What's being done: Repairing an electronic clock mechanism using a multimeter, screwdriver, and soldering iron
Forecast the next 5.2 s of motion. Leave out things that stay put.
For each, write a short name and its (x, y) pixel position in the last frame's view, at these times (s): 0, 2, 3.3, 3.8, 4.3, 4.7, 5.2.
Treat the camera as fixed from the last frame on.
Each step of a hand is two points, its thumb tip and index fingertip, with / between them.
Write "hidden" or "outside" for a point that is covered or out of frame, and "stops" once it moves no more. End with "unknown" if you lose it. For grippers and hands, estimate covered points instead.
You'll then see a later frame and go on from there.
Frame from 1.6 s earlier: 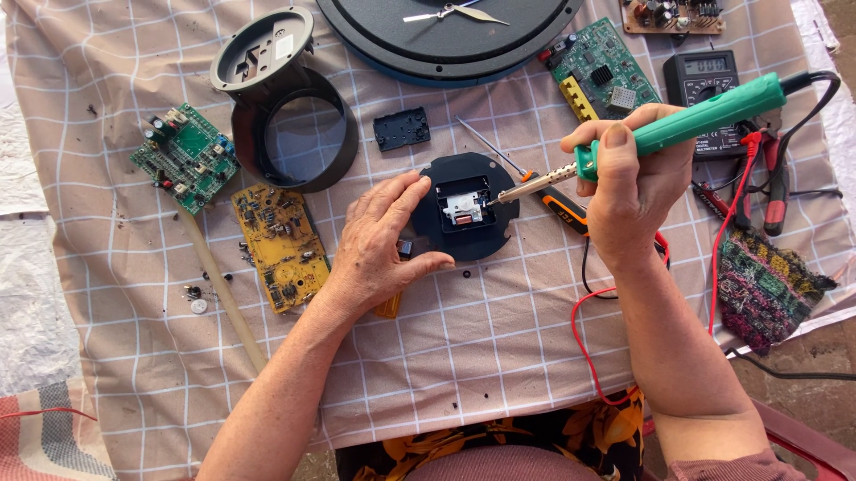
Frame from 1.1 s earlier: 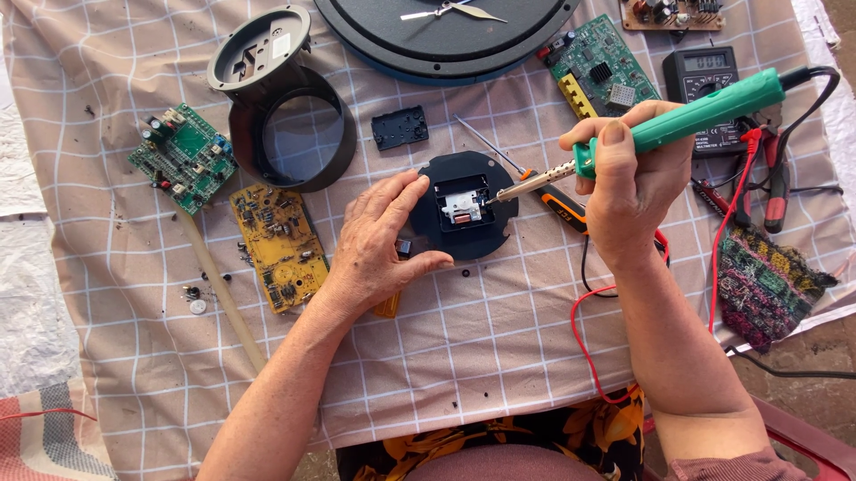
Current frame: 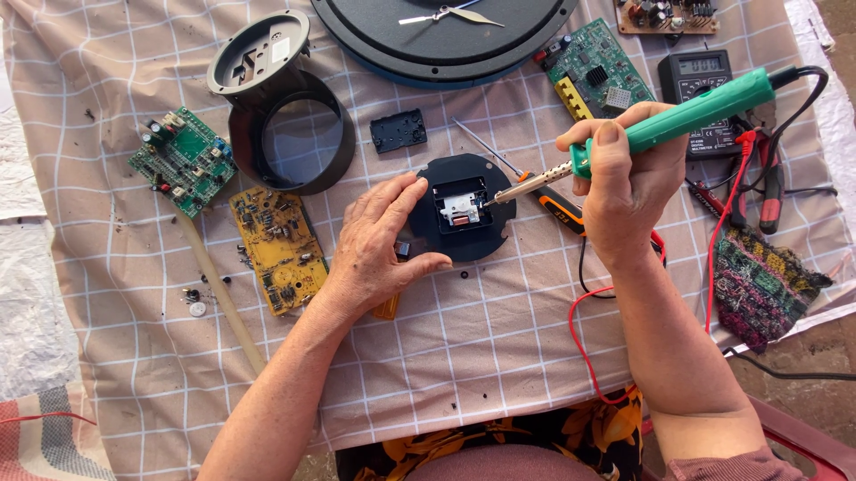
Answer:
green soldering iron: (643, 135) (650, 128) (681, 118) (688, 122) (701, 113) (709, 101) (650, 107)
left hand: (449, 262)/(424, 182) (663, 366)/(655, 346) unknown
right hand: (612, 125)/(623, 128) (616, 112)/(626, 121) (647, 105)/(656, 111) (653, 107)/(656, 117) (665, 96)/(669, 110) (684, 81)/(678, 96) (640, 81)/(647, 91)

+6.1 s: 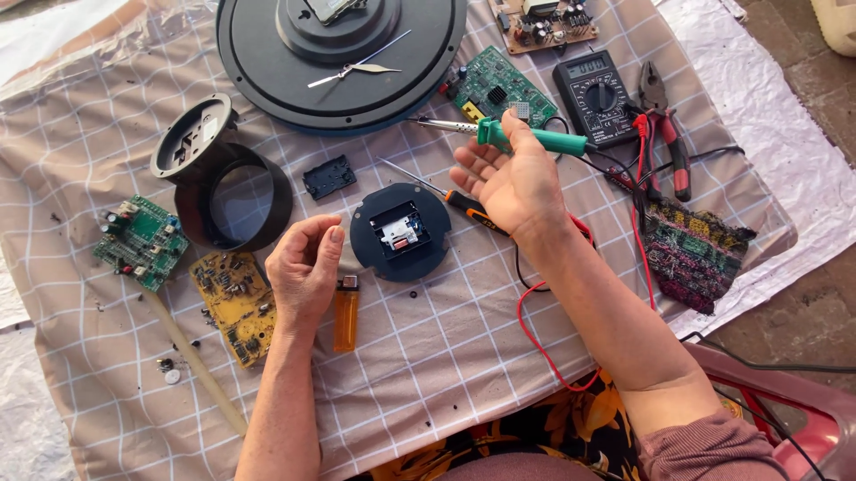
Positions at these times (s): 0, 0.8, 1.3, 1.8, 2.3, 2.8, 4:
green soldering iron: (511, 135) (501, 176) (501, 176) (501, 176) (501, 176) (501, 176) (613, 54)
right hand: (511, 109)/(488, 138) (492, 120)/(485, 124) (623, 80)/(627, 78) (602, 74)/(604, 71) (544, 101)/(545, 97) (515, 120)/(517, 105) (611, 85)/(626, 27)

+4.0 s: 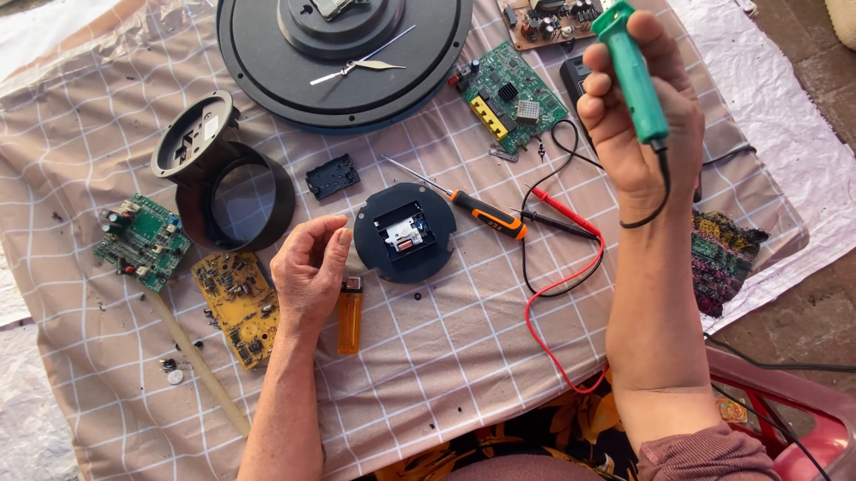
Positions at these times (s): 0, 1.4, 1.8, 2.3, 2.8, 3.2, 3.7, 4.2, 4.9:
green soldering iron: (623, 51) (651, 80) (651, 82) (648, 82) (645, 80) (649, 95) (554, 151) (541, 154) (537, 155)
left hand: (344, 233)/(342, 222) (347, 231)/(344, 220) (371, 252)/(350, 216) (408, 297)/(365, 203) (405, 289)/(361, 202) stops
right hand: (620, 82)/(637, 23) (657, 46)/(654, 79) (653, 47)/(654, 80) (651, 47)/(655, 80) (649, 46)/(653, 80) (671, 60)/(664, 100) (552, 116)/(548, 143) (531, 125)/(531, 149) (525, 127)/(526, 150)

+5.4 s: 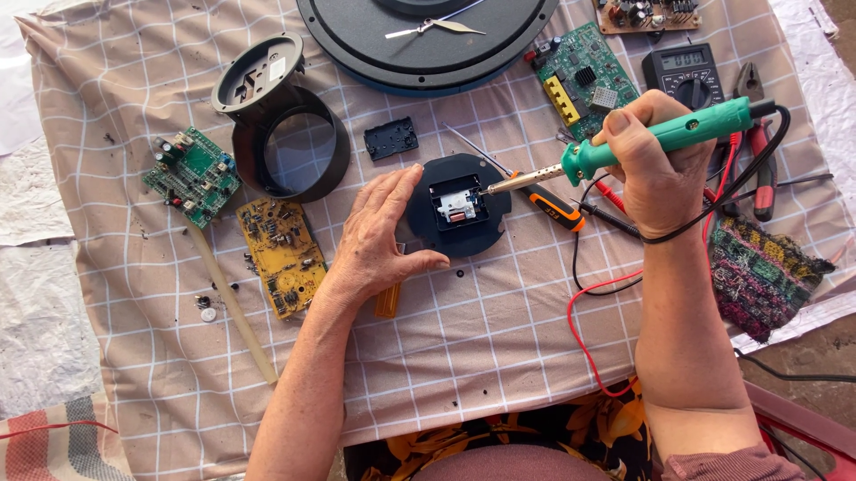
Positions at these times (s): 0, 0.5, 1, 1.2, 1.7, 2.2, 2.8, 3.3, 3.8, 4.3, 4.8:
green soldering iron: (625, 148) (625, 148) (643, 144) (746, 106) (796, 97) (764, 100) (763, 87) (756, 90) (755, 91) (778, 96) (669, 147)
right hand: (615, 117)/(607, 142) (615, 116)/(607, 142) (652, 110)/(636, 135) (792, 65)/(745, 112) (828, 50)/(805, 105) (793, 51)/(775, 98) (727, 46)/(708, 83) (687, 61)/(702, 93) (690, 63)/(697, 104) (779, 41)/(725, 79) (660, 104)/(586, 145)

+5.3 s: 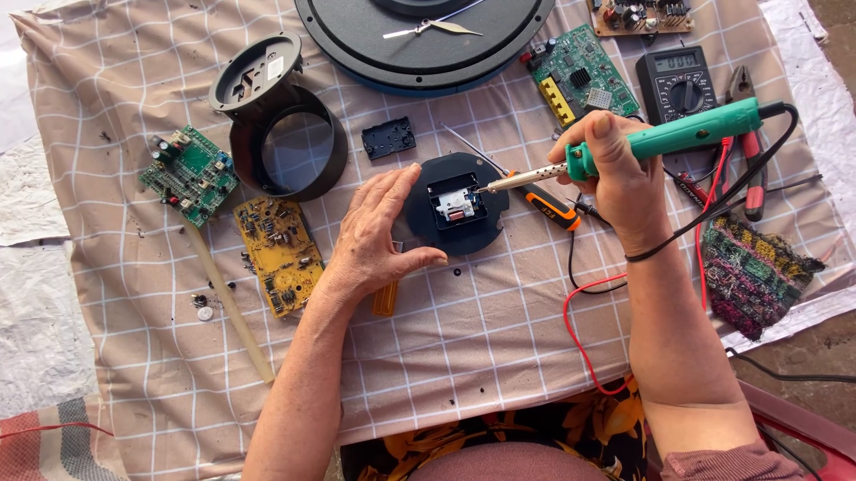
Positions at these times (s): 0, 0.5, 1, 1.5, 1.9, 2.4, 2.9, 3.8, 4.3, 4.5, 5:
green soldering iron: (629, 150) (619, 151) (620, 150) (707, 120) (806, 96) (772, 95) (763, 94) stops
right hand: (591, 115)/(551, 154) (577, 115)/(547, 152) (576, 115)/(548, 151) (706, 78)/(651, 105) (812, 40)/(776, 79) (767, 45)/(749, 87) (759, 45)/(736, 86) (761, 47)/(737, 87) (755, 48)/(737, 85) stops

